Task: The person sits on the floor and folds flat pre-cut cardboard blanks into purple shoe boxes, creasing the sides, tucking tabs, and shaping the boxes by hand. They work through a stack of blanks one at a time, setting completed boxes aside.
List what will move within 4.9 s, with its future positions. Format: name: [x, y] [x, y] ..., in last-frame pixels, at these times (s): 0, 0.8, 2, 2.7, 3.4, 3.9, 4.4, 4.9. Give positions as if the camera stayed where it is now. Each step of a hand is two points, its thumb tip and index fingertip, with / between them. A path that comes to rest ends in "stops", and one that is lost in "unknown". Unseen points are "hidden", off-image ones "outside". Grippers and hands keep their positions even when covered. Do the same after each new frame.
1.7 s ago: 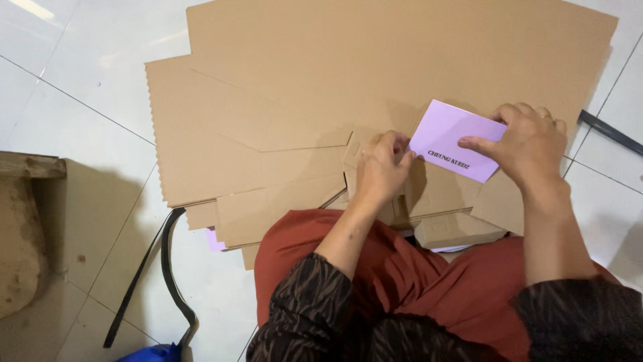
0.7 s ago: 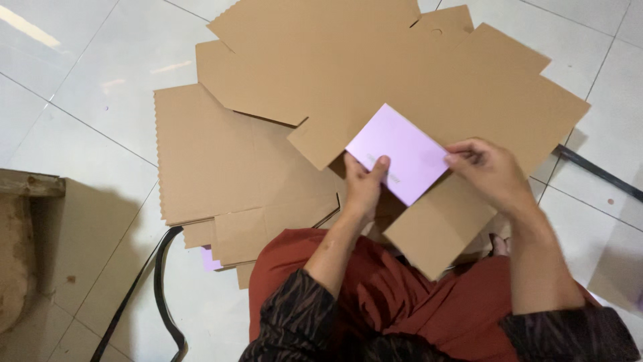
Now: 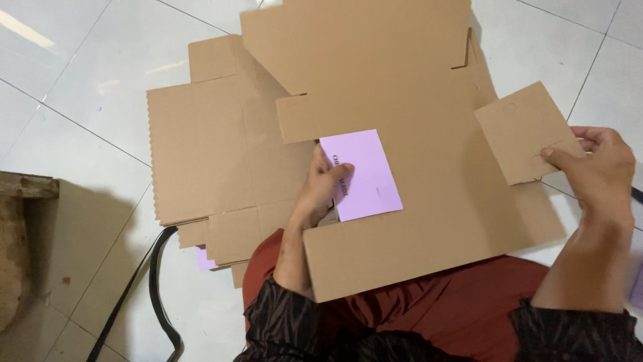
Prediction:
purple and brown cardboard shoe box blank: [402, 126] [394, 130] [394, 124] [402, 106] [401, 98] [397, 94] stops
left hand: [348, 169]/[338, 147] [360, 173]/[345, 161] [352, 160]/[338, 150] [394, 253]/[433, 199] [390, 202]/[391, 183] [399, 179]/[366, 155] [302, 121]/[289, 146] [293, 123]/[292, 97]
right hand: [547, 150]/[575, 134] [451, 187]/[458, 163] [435, 180]/[439, 163] [521, 166]/[527, 117] [470, 212]/[463, 186] [467, 176]/[474, 171] [472, 172]/[485, 162] [460, 164]/[496, 107]

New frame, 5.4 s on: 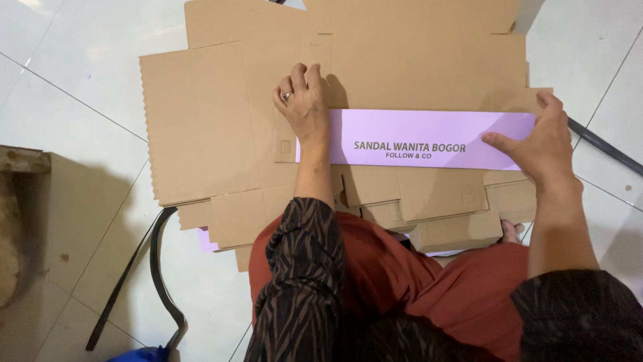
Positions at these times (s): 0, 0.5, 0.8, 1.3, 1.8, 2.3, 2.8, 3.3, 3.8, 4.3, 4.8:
purple and brown cardboard shoe box blank: [417, 68] [417, 70] [410, 65] [404, 85] [489, 98] [488, 90] [455, 75] [434, 76] stops
left hand: [315, 82]/[313, 66] [327, 87]/[327, 68] [468, 168]/[445, 144] [468, 191]/[432, 178] [474, 235]/[455, 202] [418, 179]/[410, 173] [396, 149]/[392, 153] [429, 156]/[418, 163] [429, 152]/[417, 161] [426, 151]/[423, 159] [424, 153]/[418, 163]
right hand: [482, 139]/[543, 94] [501, 126]/[528, 114] [564, 118]/[532, 141] [525, 137]/[498, 162] [513, 175]/[485, 197] [483, 158]/[487, 164] [456, 175]/[455, 183] [445, 170]/[449, 176] [438, 164]/[435, 170] [434, 164]/[431, 167] [431, 167]/[427, 168]

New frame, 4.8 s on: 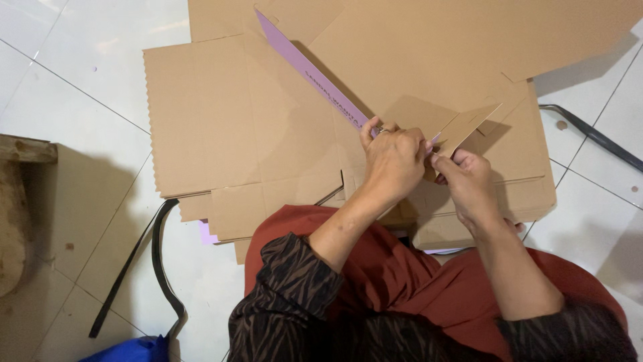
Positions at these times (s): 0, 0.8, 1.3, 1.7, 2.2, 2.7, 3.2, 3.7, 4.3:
purple and brown cardboard shoe box blank: [437, 58] [435, 60] [437, 58] [435, 61] [440, 60] [431, 70] [444, 66] [509, 81] [529, 87]
left hand: [426, 143]/[419, 153] [418, 144]/[417, 147] [419, 146]/[419, 148] [418, 147]/[419, 150] [420, 159]/[422, 157] [399, 174]/[419, 168] [425, 180]/[442, 152] [428, 179]/[449, 174] [434, 183]/[439, 184]
right hand: [434, 159]/[429, 160] [428, 157]/[420, 156] [428, 162]/[424, 161] [424, 164]/[421, 156] [432, 171]/[424, 164] [417, 179]/[413, 177] [431, 179]/[438, 185] [455, 171]/[452, 169] [455, 185]/[458, 192]

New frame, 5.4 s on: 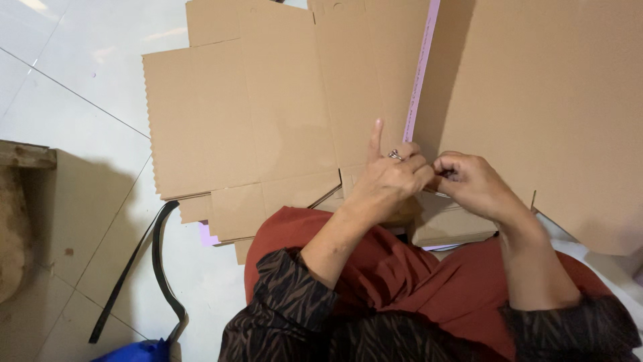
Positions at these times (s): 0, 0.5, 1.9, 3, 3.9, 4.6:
purple and brown cardboard shoe box blank: [517, 101] [513, 102] [486, 68] [491, 48] [485, 74] [477, 78]
left hand: [415, 173]/[419, 178] [412, 169]/[412, 173] [429, 162]/[424, 164] [387, 144]/[371, 138] [409, 182]/[429, 179] [453, 182]/[442, 155]
right hand: [426, 181]/[432, 183] [431, 173]/[431, 173] [460, 147]/[473, 133] [573, 162]/[582, 134] [486, 140]/[480, 135] [439, 173]/[434, 148]

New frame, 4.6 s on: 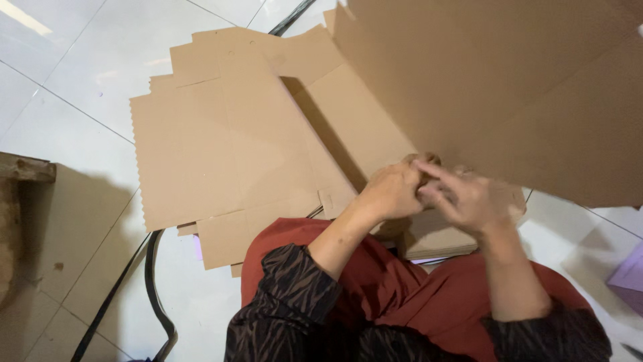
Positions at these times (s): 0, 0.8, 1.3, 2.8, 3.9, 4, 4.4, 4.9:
purple and brown cardboard shoe box blank: [452, 101] [435, 102] [435, 109] [422, 106] [414, 118] [413, 118] [401, 119] [384, 119]
left hand: [435, 196]/[424, 171] [426, 179]/[427, 179] [431, 185]/[430, 172] [426, 179]/[423, 181] [425, 184]/[416, 185] [422, 183]/[414, 184] [416, 184]/[416, 180] [391, 196]/[398, 188]
right hand: [421, 188]/[416, 164] [468, 229]/[442, 215] [491, 153]/[502, 138] [438, 189]/[435, 193] [427, 205]/[430, 210] [427, 205]/[429, 207] [419, 208]/[419, 205] [426, 205]/[415, 198]

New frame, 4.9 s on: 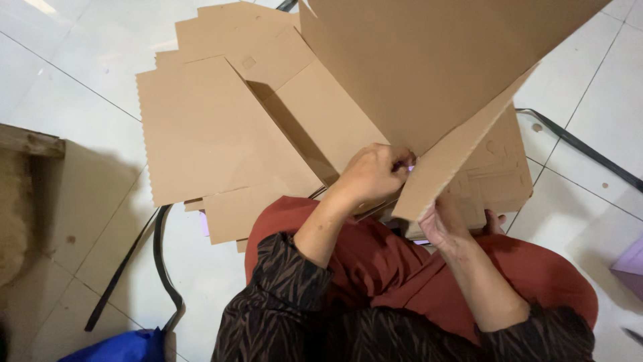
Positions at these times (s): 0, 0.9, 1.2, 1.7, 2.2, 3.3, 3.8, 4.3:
purple and brown cardboard shoe box blank: [397, 90] [356, 116] [334, 115] [336, 113] [388, 102] [397, 98] [421, 84] [428, 82]
left hand: [402, 169]/[409, 162] [417, 182]/[407, 182] [414, 182]/[406, 182] [411, 180]/[409, 179] [426, 173]/[422, 168] [430, 169]/[434, 159] [457, 164]/[447, 147] [442, 164]/[450, 151]
right hand: [437, 182]/[426, 175] [420, 182]/[418, 183] [421, 181]/[421, 184] [423, 181]/[422, 183] [428, 175]/[425, 180] [444, 167]/[437, 172] [439, 180]/[437, 170] [478, 136]/[470, 138]

